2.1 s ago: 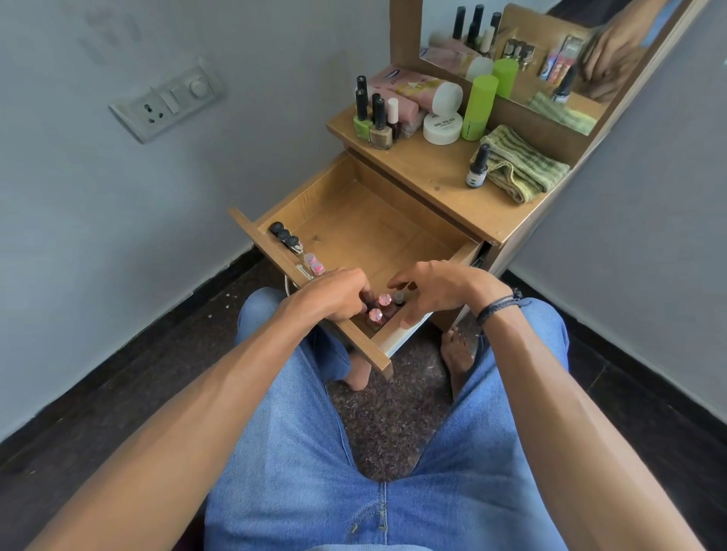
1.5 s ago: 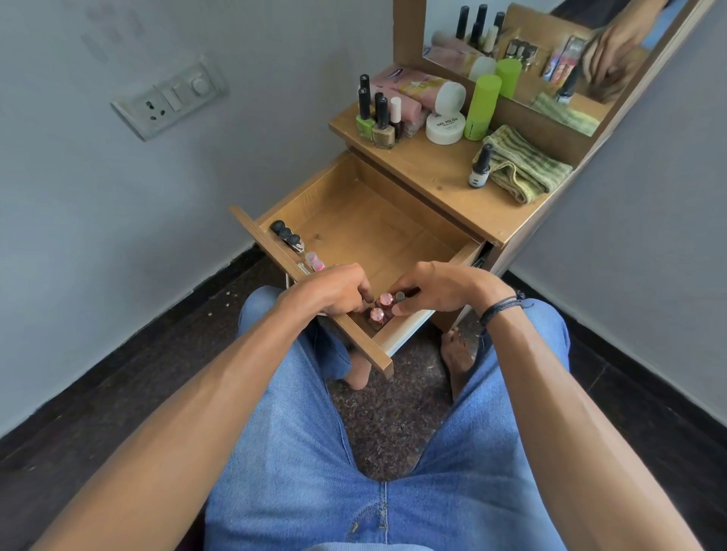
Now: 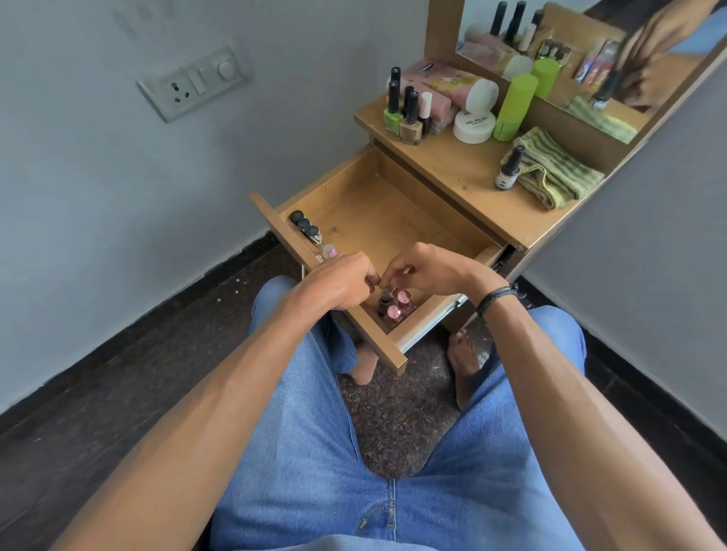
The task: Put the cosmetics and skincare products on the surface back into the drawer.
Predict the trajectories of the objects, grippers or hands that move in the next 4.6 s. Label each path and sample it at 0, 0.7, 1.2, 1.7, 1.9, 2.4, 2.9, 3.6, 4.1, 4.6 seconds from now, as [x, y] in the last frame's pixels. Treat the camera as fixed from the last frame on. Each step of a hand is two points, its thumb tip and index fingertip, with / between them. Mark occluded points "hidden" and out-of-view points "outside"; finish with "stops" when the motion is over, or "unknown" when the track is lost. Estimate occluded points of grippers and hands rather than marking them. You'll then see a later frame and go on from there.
small black bottle with white label: [509, 169] [509, 169] [510, 166] [468, 174] [415, 199] [358, 210] [329, 213] [324, 203] stops
left hand: [361, 284]/[380, 281] [356, 271]/[384, 266] [372, 239]/[391, 231] [318, 201]/[331, 188] [341, 208]/[350, 193] [301, 213]/[288, 173] [290, 225]/[284, 181] [293, 222]/[291, 190] stops
right hand: [399, 281]/[384, 288] [447, 206]/[433, 205] [500, 177]/[515, 158] [455, 184]/[469, 173] [405, 210]/[413, 196] [358, 223]/[360, 221] [335, 225]/[329, 207] [345, 208]/[339, 202] [508, 100]/[526, 83] [507, 107]/[537, 81]

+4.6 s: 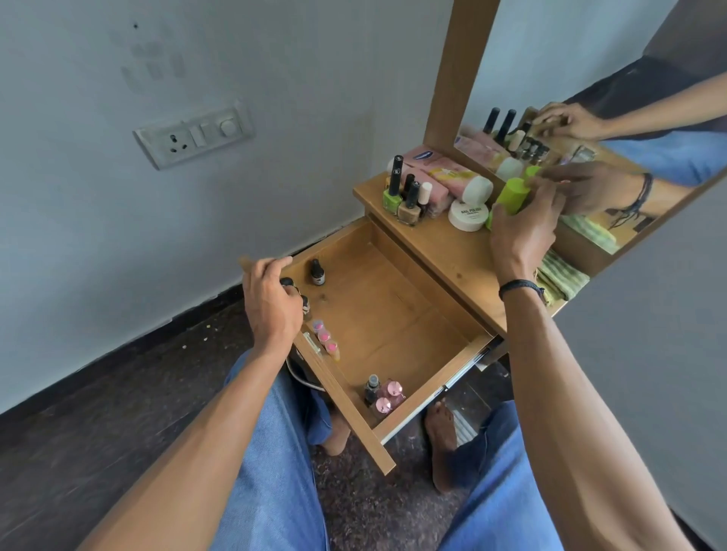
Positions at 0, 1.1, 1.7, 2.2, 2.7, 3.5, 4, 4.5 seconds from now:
lime green cylindrical bottle: [510, 199] [340, 268] [333, 263] stops
round white cream jar: [468, 215] [468, 215] [468, 215] [459, 212] [465, 211] [338, 300] [329, 295] [331, 294]
right hand: [503, 206]/[530, 187] [336, 276]/[343, 254] [349, 280]/[348, 256] [450, 212]/[463, 206] [459, 219]/[484, 209] [334, 321]/[346, 294] [341, 306]/[345, 293] [411, 203]/[440, 182]

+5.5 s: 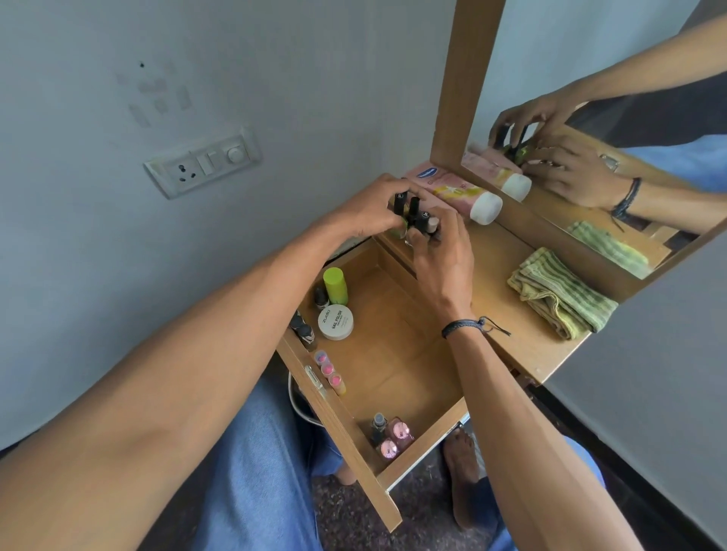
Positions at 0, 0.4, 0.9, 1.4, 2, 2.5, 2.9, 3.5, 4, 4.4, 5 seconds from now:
green nail polish bottles with black caps: [401, 214] [402, 215] [406, 218] [410, 215] [415, 217] [414, 222] [416, 220] [414, 223] [413, 222] [389, 229] [383, 277]
beige and white-capped nail polish bottles: [424, 225] [427, 228] [430, 231] [430, 233] [440, 238] [441, 239] [441, 238] [441, 239] [442, 237] [431, 245] [399, 309]
left hand: [404, 230]/[424, 202] [416, 212]/[414, 194] [420, 215]/[418, 199] [417, 215]/[417, 202] [423, 222]/[413, 202] [423, 228]/[414, 215] [421, 227]/[421, 211] [422, 226]/[421, 210] [421, 230]/[415, 224] [403, 237]/[395, 229] [385, 289]/[374, 290]
right hand: [417, 233]/[427, 214] [416, 234]/[430, 218] [419, 235]/[432, 220] [421, 236]/[436, 223] [439, 239]/[455, 224] [439, 240]/[456, 225] [439, 239]/[456, 225] [438, 240]/[455, 225] [437, 240]/[453, 226] [427, 247]/[443, 232] [393, 319]/[395, 304]

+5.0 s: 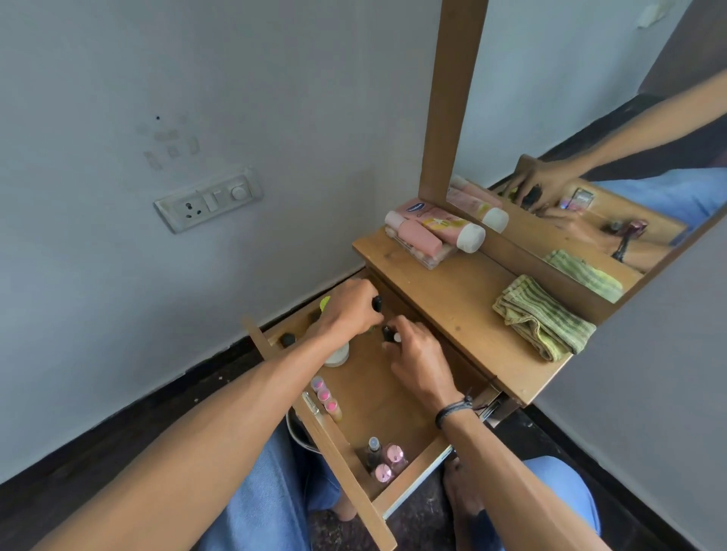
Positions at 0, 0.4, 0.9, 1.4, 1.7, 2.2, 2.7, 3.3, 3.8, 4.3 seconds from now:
green nail polish bottles with black caps: [376, 304] [381, 303] [383, 306] [370, 311] [370, 311] [365, 310] [365, 310] [357, 306] stops
beige and white-capped nail polish bottles: [392, 335] [392, 326] [392, 328] [392, 328] [390, 327] [387, 323] [381, 315] [375, 307] [374, 305] [377, 312]
left hand: [378, 316]/[368, 317] [376, 305]/[372, 301] [375, 305]/[372, 300] [356, 305]/[369, 288] [357, 306]/[371, 285] [354, 299]/[361, 275] [340, 301]/[355, 280] [357, 308]/[360, 280] [358, 306]/[364, 288] [362, 296]/[369, 287]
right hand: [387, 345]/[388, 331] [387, 334]/[387, 317] [385, 336]/[388, 317] [407, 340]/[398, 309] [398, 330]/[397, 308] [387, 338]/[390, 314] [390, 326]/[388, 316] [384, 324]/[384, 308] [366, 318]/[382, 289] [367, 316]/[384, 298]

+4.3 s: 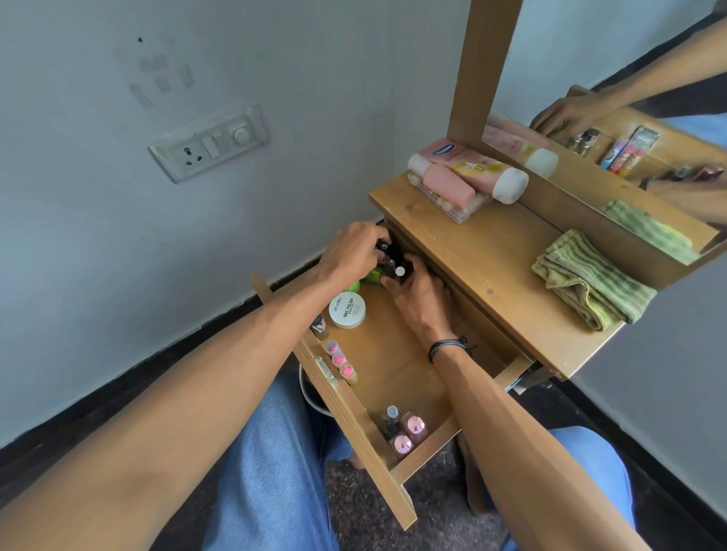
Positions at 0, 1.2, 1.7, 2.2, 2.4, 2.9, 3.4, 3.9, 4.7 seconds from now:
left hand: [380, 253]/[388, 242] [377, 252]/[383, 225] [363, 258]/[367, 235] [370, 248]/[372, 234] [370, 250]/[373, 236] [364, 255]/[370, 238] [364, 247]/[370, 237] [366, 247]/[372, 230] [413, 184]/[413, 162]
right hand: [385, 275]/[404, 256] [413, 276]/[411, 277] [417, 299]/[419, 268] [401, 300]/[399, 264] [392, 287]/[398, 270] [395, 280]/[403, 282] [396, 280]/[405, 278] [408, 294]/[409, 284] [462, 209]/[457, 190]

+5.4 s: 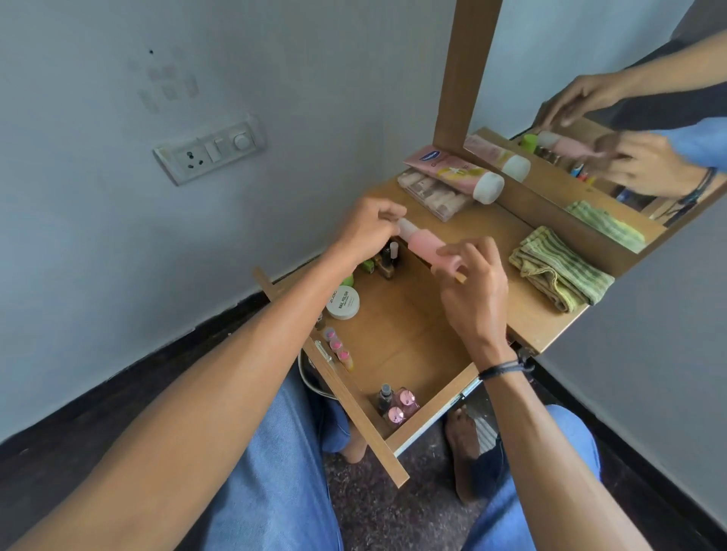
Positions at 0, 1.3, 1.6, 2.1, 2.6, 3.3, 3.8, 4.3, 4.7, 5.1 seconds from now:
small pink bottle with white cap: [429, 247] [381, 305] [383, 309] [387, 306] [381, 302] stops
pink Vaseline lotion tube: [457, 174] [457, 174] [457, 174] [446, 165] [449, 165] [385, 338] [384, 342] [381, 348] [383, 350] [389, 357]
left hand: [393, 232]/[403, 211] [361, 291]/[369, 275] [375, 313]/[383, 288] [368, 303]/[382, 287] [349, 279]/[367, 266] [343, 308]/[354, 302] [350, 320]/[349, 324] [351, 329]/[360, 320] [350, 325]/[366, 314] [365, 319]/[381, 312]
right hand: [443, 272]/[445, 255] [389, 313]/[389, 302] [450, 227]/[445, 224] [481, 207]/[477, 173] [472, 218]/[488, 177] [402, 380]/[408, 329] [398, 374]/[401, 333] [399, 367]/[403, 341] [423, 346]/[417, 343] [443, 321]/[440, 317]

